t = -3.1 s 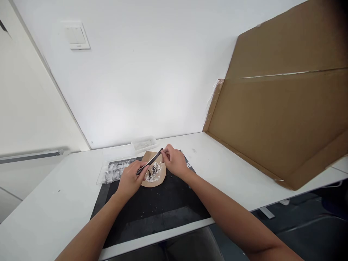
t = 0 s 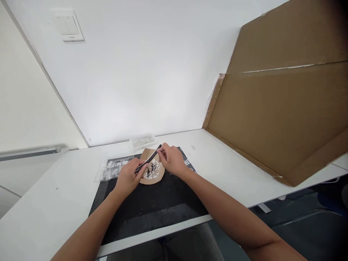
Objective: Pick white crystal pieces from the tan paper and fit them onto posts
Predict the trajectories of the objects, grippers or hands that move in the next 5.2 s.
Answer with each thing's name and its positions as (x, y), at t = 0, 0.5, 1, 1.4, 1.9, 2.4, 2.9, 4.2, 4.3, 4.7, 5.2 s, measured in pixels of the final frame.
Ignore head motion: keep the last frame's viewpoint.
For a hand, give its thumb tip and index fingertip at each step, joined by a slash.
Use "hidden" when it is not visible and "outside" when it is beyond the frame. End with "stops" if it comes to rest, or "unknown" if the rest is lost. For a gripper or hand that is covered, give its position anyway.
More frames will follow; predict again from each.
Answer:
right hand: (158, 151)/(160, 154) (153, 158)/(155, 160) (152, 160)/(154, 163) (161, 149)/(163, 151) (161, 148)/(164, 150) (159, 150)/(161, 153) (155, 155)/(156, 157) (160, 151)/(162, 154) (157, 155)/(159, 157) (161, 149)/(163, 151) (160, 150)/(161, 153)

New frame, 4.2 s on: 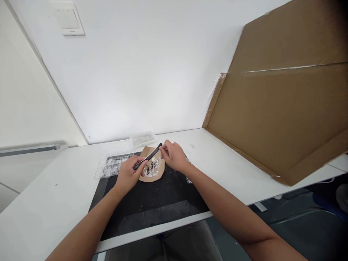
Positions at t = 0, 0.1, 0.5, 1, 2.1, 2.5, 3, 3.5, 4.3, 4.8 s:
right hand: (160, 149)/(162, 152) (158, 153)/(160, 155) (162, 147)/(163, 149) (160, 149)/(162, 151) (153, 155)/(155, 157) (163, 146)/(166, 149) (163, 145)/(166, 147) (162, 146)/(164, 149) (164, 145)/(167, 148) (160, 148)/(162, 151)

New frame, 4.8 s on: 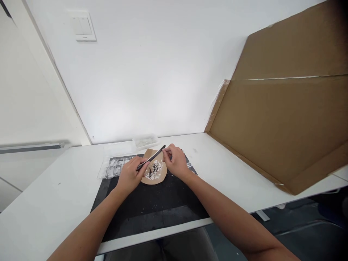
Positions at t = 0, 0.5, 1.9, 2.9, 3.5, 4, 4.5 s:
right hand: (163, 151)/(165, 154) (165, 149)/(167, 153) (164, 151)/(165, 153) (162, 152)/(163, 155) (161, 154)/(162, 157) (157, 158)/(158, 161) (156, 161)/(157, 162)

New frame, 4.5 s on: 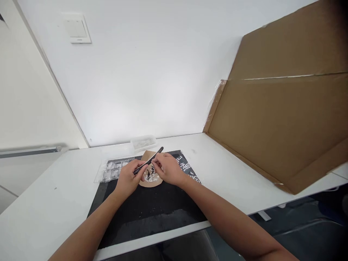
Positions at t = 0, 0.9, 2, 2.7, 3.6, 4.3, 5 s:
right hand: (154, 163)/(155, 165) (161, 154)/(162, 155) (161, 153)/(163, 156) (162, 152)/(164, 155) (155, 159)/(157, 160) (165, 149)/(167, 152) (156, 157)/(158, 159)

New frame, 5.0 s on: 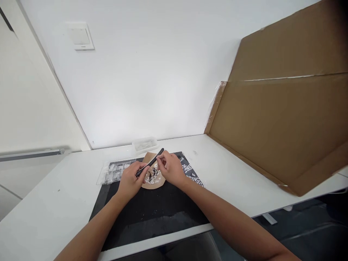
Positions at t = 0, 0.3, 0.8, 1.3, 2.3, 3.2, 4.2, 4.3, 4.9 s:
right hand: (158, 159)/(159, 161) (161, 156)/(162, 158) (164, 152)/(166, 155) (162, 154)/(164, 157) (157, 161)/(157, 163) (155, 163)/(157, 165) (163, 153)/(165, 156) stops

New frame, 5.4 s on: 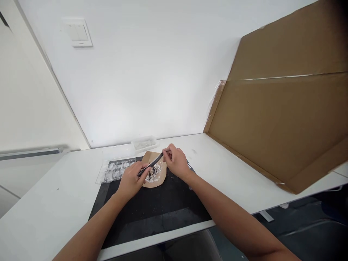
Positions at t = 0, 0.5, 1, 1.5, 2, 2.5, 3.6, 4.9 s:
right hand: (163, 151)/(165, 154) (165, 151)/(166, 153) (161, 154)/(162, 156) (155, 160)/(157, 162) (154, 163)/(156, 165) (156, 161)/(158, 164) (154, 162)/(155, 165) (157, 158)/(158, 161)

